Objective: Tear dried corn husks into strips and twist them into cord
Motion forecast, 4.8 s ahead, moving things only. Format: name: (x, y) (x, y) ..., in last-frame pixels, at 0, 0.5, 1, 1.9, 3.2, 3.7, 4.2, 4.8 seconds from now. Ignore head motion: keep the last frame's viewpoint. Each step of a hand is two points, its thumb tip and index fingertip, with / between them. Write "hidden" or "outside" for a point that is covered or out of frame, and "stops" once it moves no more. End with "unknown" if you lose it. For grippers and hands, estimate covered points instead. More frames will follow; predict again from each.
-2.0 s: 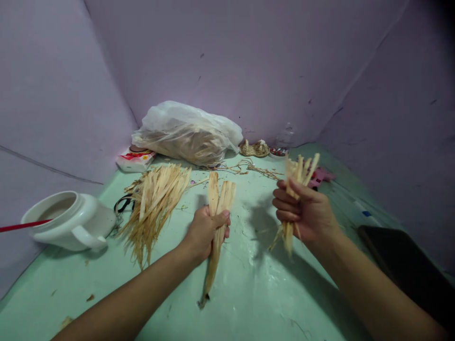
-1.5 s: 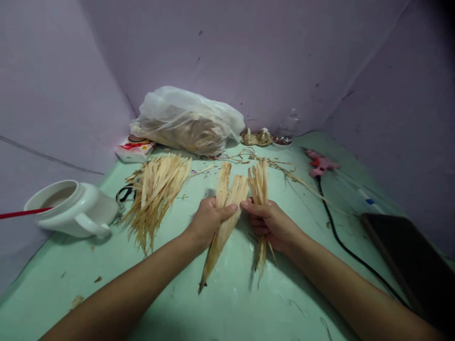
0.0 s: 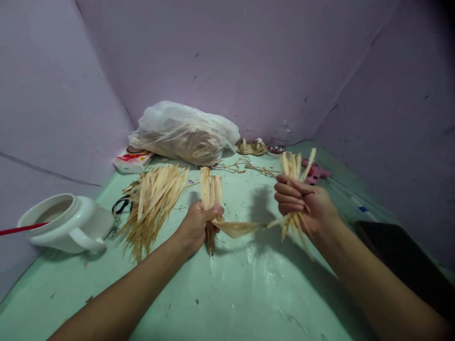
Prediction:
bundle of torn corn husk strips: (293, 194) (304, 189) (246, 231) (245, 239) (270, 213) (273, 211) (271, 212) (270, 215)
wide pale corn husk: (219, 218) (220, 226) (221, 223) (181, 186) (245, 222) (241, 225) stops
left hand: (225, 205)/(218, 212) (223, 203)/(219, 209) (225, 201)/(221, 196) (189, 173)/(184, 168) (244, 243)/(237, 252) unknown
right hand: (284, 180)/(289, 182) (296, 171)/(293, 184) (225, 246)/(241, 248) (226, 272)/(237, 255) (252, 197)/(263, 210) (256, 196)/(265, 209) (254, 197)/(263, 209) (252, 197)/(258, 208)

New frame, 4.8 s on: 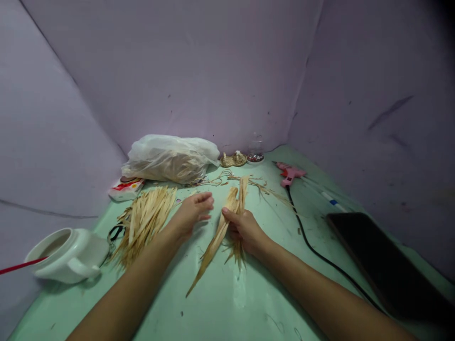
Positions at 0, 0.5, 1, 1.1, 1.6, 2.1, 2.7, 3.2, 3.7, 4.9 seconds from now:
bundle of torn corn husk strips: (240, 222) (238, 219) (232, 219) (231, 220) (232, 221) (229, 221) (232, 220) (229, 221) (235, 216) (230, 222)
wide pale corn husk: (217, 237) (208, 235) (207, 254) (206, 254) (209, 255) (208, 243) (209, 245) (212, 246) (205, 241) (211, 244)
narrow brownish corn husk: hidden hidden (167, 258) (149, 259) (197, 221) (198, 227) (196, 225) (200, 226) (192, 222) (196, 223)
left hand: (218, 203)/(215, 196) (221, 219)/(221, 216) (185, 249)/(179, 257) (167, 252)/(160, 260) (211, 213)/(209, 222) (214, 225)/(206, 227) (213, 220)/(207, 224) (218, 222)/(217, 223) (208, 215)/(201, 222) (213, 226)/(213, 223)
right hand: (221, 208)/(230, 217) (218, 211)/(225, 216) (213, 220)/(223, 225) (212, 221)/(221, 226) (213, 220)/(221, 225) (211, 222)/(218, 223) (213, 222)/(221, 223) (212, 224)/(220, 226) (224, 205)/(231, 215) (212, 222)/(225, 228)

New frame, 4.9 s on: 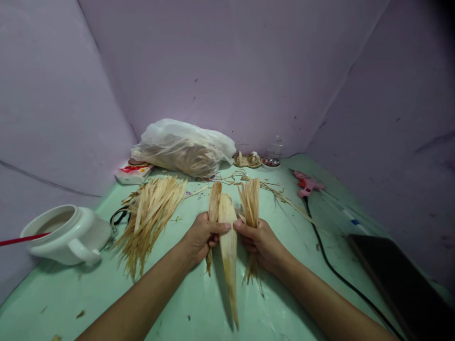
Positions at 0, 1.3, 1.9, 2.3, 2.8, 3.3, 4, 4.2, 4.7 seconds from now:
bundle of torn corn husk strips: (252, 225) (280, 208) (252, 227) (247, 224) (277, 210) (268, 215) (249, 226) (249, 226) (266, 216)
wide pale corn husk: (228, 246) (226, 235) (231, 243) (233, 247) (220, 228) (207, 247) (232, 252) (233, 252) (220, 236)
left hand: (233, 228)/(229, 223) (227, 219)/(215, 222) (239, 227)/(232, 223) (237, 225)/(228, 231) (224, 216)/(215, 220) (229, 225)/(225, 223) (237, 226)/(228, 232) (237, 226)/(227, 232) (224, 220)/(214, 223)
right hand: (232, 223)/(244, 231) (272, 194)/(277, 202) (230, 225)/(243, 230) (236, 222)/(244, 231) (267, 196)/(275, 208) (253, 204)/(264, 215) (233, 229)/(245, 234) (239, 230)/(247, 233) (259, 206)/(263, 208)

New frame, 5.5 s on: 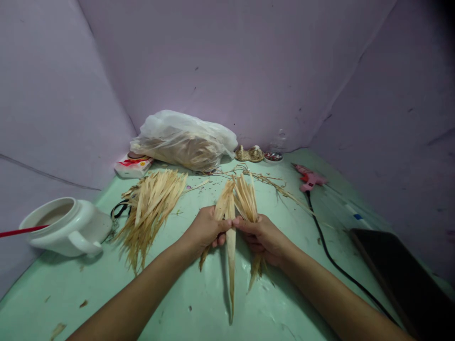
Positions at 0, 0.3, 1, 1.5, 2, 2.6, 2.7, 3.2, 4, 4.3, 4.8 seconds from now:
bundle of torn corn husk strips: (252, 221) (252, 221) (253, 221) (250, 222) (262, 211) (271, 205) (271, 205) (253, 222) (259, 211) (277, 202) (259, 216)
wide pale corn husk: (230, 244) (232, 245) (231, 245) (230, 246) (219, 223) (202, 235) (209, 232) (228, 242) (219, 218) (208, 210) (222, 235)
narrow brownish corn husk: (217, 217) (218, 218) (217, 215) (219, 218) (207, 211) (207, 211) (207, 209) (216, 216) (203, 209) (191, 202) (212, 213)
left hand: (236, 221)/(231, 224) (239, 224)/(237, 226) (237, 223)/(230, 227) (240, 224)/(233, 228) (226, 215)/(218, 217) (222, 221)/(211, 222) (224, 217)/(214, 221) (239, 223)/(231, 223) (222, 211)/(215, 210) (208, 202)/(201, 202) (235, 218)/(224, 217)
right hand: (231, 221)/(244, 227) (233, 224)/(244, 226) (232, 224)/(244, 228) (232, 225)/(244, 232) (251, 201)/(255, 208) (256, 198)/(271, 208) (251, 202)/(266, 210) (232, 224)/(240, 224) (251, 202)/(254, 208) (269, 191)/(271, 195) (242, 214)/(246, 216)

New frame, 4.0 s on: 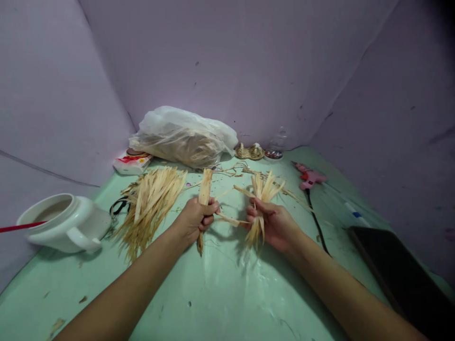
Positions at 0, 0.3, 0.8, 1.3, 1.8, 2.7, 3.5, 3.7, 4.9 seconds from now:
bundle of torn corn husk strips: (259, 208) (277, 199) (259, 213) (256, 216) (253, 216) (250, 219) (267, 206) (279, 200) (258, 215)
wide pale corn husk: (219, 215) (208, 207) (222, 232) (222, 239) (225, 242) (230, 243) (220, 212) (209, 210) hidden
narrow brownish corn husk: (203, 206) (191, 199) (212, 210) (216, 215) (216, 215) (217, 214) (197, 203) (189, 201) (217, 220)
left hand: (222, 208)/(215, 207) (208, 199)/(201, 199) (235, 215)/(224, 214) (241, 224)/(227, 223) (237, 224)/(230, 224) (234, 227)/(230, 226) (214, 201)/(208, 203) (205, 197)/(199, 199) (225, 211)/(232, 213)
right hand: (251, 199)/(255, 205) (270, 188)/(271, 193) (242, 211)/(247, 213) (235, 216)/(247, 220) (232, 218)/(240, 222) (230, 223)/(240, 233) (255, 194)/(259, 202) (268, 187)/(277, 196) (240, 207)/(247, 213)

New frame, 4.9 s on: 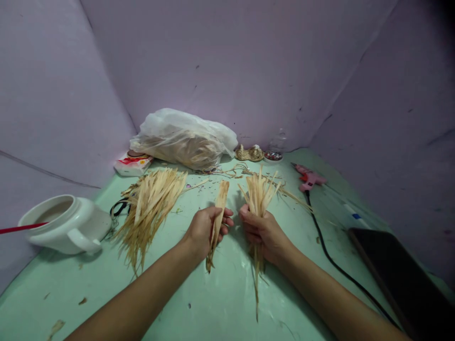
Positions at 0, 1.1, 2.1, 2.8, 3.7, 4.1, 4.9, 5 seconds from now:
bundle of torn corn husk strips: (257, 216) (255, 217) (254, 215) (253, 218) (256, 213) (261, 212) (249, 225) (248, 226)
narrow brownish corn husk: (217, 222) (224, 240) (223, 236) (228, 245) (225, 231) (224, 233) (231, 241) (232, 241)
left hand: (224, 212)/(232, 214) (244, 219)/(242, 213) (233, 213)/(228, 215) (245, 225)/(241, 223) (231, 211)/(223, 216) (234, 215)/(227, 218) (235, 218)/(223, 220) (229, 211)/(218, 213)
right hand: (239, 209)/(246, 214) (234, 219)/(241, 221) (240, 208)/(241, 216) (233, 218)/(237, 222) (243, 203)/(244, 212) (247, 203)/(254, 209) (228, 237)/(243, 237) (228, 238)/(242, 238)

